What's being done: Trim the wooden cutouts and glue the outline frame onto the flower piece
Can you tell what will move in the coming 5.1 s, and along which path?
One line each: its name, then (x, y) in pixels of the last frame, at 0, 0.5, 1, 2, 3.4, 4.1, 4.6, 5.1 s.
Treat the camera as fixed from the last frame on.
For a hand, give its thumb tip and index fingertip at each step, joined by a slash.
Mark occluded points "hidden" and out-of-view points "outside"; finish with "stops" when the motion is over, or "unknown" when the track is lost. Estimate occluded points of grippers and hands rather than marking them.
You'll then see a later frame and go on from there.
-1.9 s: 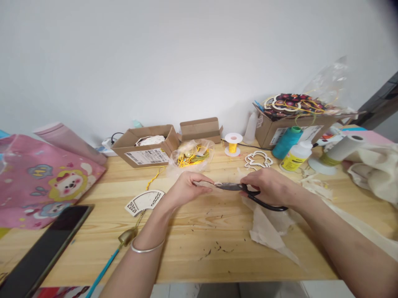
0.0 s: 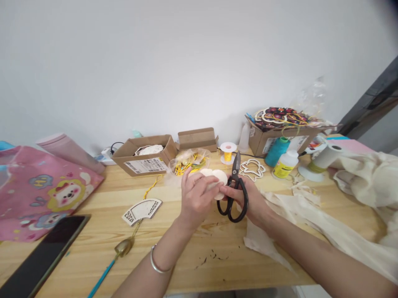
black scissors: (234, 190) (239, 181) (242, 172) (237, 195) (236, 193) (239, 191) (235, 193) (235, 193)
solid wooden flower piece: (213, 181) (213, 186) (198, 178) stops
left hand: (215, 187)/(224, 187) (218, 185)/(216, 179) (202, 177)/(198, 171) (199, 175)/(195, 169) (200, 175)/(196, 170) (199, 175)/(193, 168) (202, 176)/(197, 169) (202, 176)/(199, 170)
right hand: (221, 188)/(223, 182) (224, 186)/(227, 176) (235, 172)/(233, 165) (224, 192)/(237, 198) (227, 188)/(233, 192) (226, 193)/(228, 190) (224, 189)/(235, 194) (224, 189)/(233, 194)

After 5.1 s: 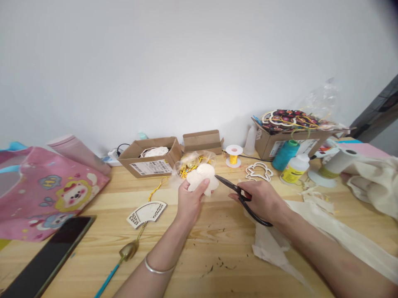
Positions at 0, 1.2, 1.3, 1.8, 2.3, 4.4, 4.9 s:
black scissors: (243, 198) (250, 185) (250, 185) (260, 175) (250, 183) hidden (258, 252)
solid wooden flower piece: (203, 179) (207, 181) (210, 183) (223, 194) (222, 186) (193, 211) (195, 210)
left hand: (209, 179)/(205, 173) (212, 182)/(208, 175) (216, 184)/(211, 176) (228, 197)/(224, 185) (232, 200)/(227, 186) (173, 224)/(175, 216) (195, 223)/(192, 201)
right hand: (231, 193)/(241, 198) (235, 183)/(238, 184) (237, 183)/(238, 183) (244, 175)/(247, 167) (234, 184)/(241, 177) unknown

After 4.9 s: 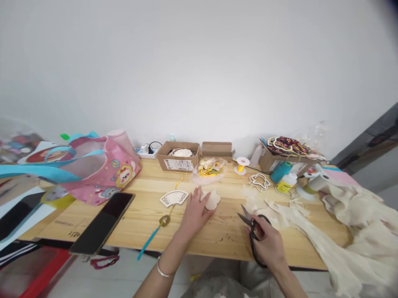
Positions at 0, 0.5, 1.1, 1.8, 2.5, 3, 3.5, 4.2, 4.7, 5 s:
black scissors: (255, 230) (250, 232) (256, 231) (290, 232) (323, 232) hidden hidden (323, 221) (323, 220) (329, 222)
large cream sheer fabric: (354, 232) (354, 232) (354, 232) (354, 232) (373, 219) (378, 226) (371, 224) stops
small sheer fabric scrap: (247, 192) (247, 192) (247, 192) (247, 192) (247, 192) (247, 192) (252, 196) (259, 202) (262, 205) (279, 218)
left hand: (211, 209)/(209, 193) (213, 208)/(209, 187) (218, 211)/(221, 198) (246, 218)/(245, 202) (261, 212)/(266, 211) (365, 235)/(360, 228) (257, 196)/(247, 182) (254, 183)/(251, 184) (255, 195)/(255, 195) (283, 215)/(278, 203)

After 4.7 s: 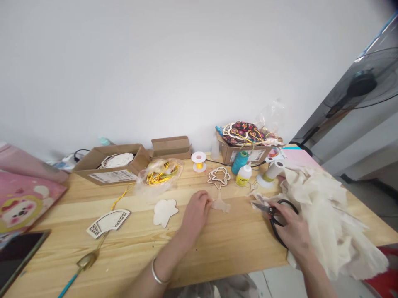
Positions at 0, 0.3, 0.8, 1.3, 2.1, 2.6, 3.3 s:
black scissors: (275, 215) (281, 215) (296, 219) (271, 226) (204, 225) (220, 231) (229, 241)
solid wooden flower piece: (165, 212) (165, 212) (165, 212) (165, 212) (172, 219) (194, 227) (199, 236)
small sheer fabric scrap: (221, 205) (238, 216) (267, 206) (251, 212) stops
left hand: (208, 200)/(210, 199) (237, 218)/(235, 202) (267, 208)/(266, 198) (139, 253)/(145, 243) (172, 222)/(166, 200) (140, 201)/(143, 204) (174, 201)/(176, 203)
right hand: (269, 213)/(267, 204) (277, 214)/(274, 203) (287, 212)/(291, 205) (262, 229)/(261, 213) (195, 225)/(199, 210) (203, 223)/(212, 214) (210, 233)/(218, 222)

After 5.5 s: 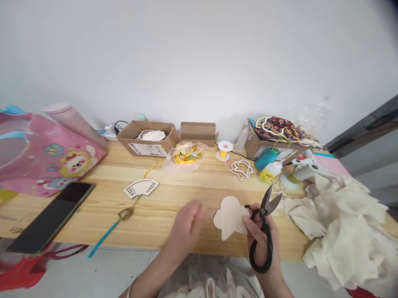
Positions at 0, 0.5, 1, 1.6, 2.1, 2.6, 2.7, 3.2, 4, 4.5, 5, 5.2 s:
black scissors: (263, 228) (250, 213) (235, 214) (248, 213) (240, 215) (242, 210) (244, 210) (248, 202) (230, 203) (225, 208) (213, 206) (211, 206)
solid wooden flower piece: (231, 218) (226, 204) (214, 206) (186, 197) (186, 197) (186, 197) (186, 197) (186, 197) hidden hidden hidden hidden
left hand: (201, 206)/(199, 220) (131, 246)/(126, 221) (131, 258)/(131, 249) (224, 174)/(224, 170) (221, 200)/(227, 188) (216, 194)/(216, 181) (220, 191)/(220, 181) (230, 192)/(225, 173) (206, 192)/(205, 175) (205, 191)/(203, 174) (203, 190)/(203, 174) (201, 189)/(202, 173)
right hand: (245, 218)/(251, 208) (235, 204)/(241, 199) (221, 204)/(228, 197) (241, 207)/(243, 199) (236, 211)/(234, 201) (239, 207)/(239, 198) (240, 209)/(242, 199) (245, 204)/(246, 190) (228, 204)/(229, 193) (230, 204)/(231, 197) (219, 202)/(221, 192) (219, 199)/(221, 190)

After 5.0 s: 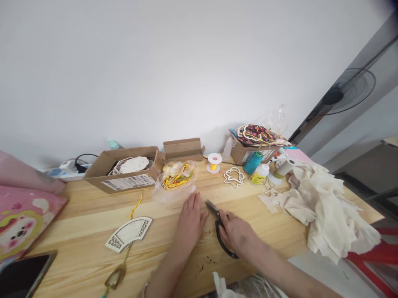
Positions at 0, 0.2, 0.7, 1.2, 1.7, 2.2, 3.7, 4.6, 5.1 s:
black scissors: (219, 226) (218, 226) (215, 227) (216, 209) (216, 197) (223, 197) (234, 217) (235, 193) (228, 194)
left hand: (204, 211)/(200, 194) (202, 211)/(199, 193) (198, 211)/(196, 191) stops
right hand: (225, 219)/(223, 207) (224, 217)/(222, 205) (222, 217)/(220, 204) (219, 207)/(219, 197) (214, 199)/(216, 193) (222, 196)/(224, 191) (239, 210)/(236, 201) (234, 193)/(235, 190) (229, 194)/(230, 189)

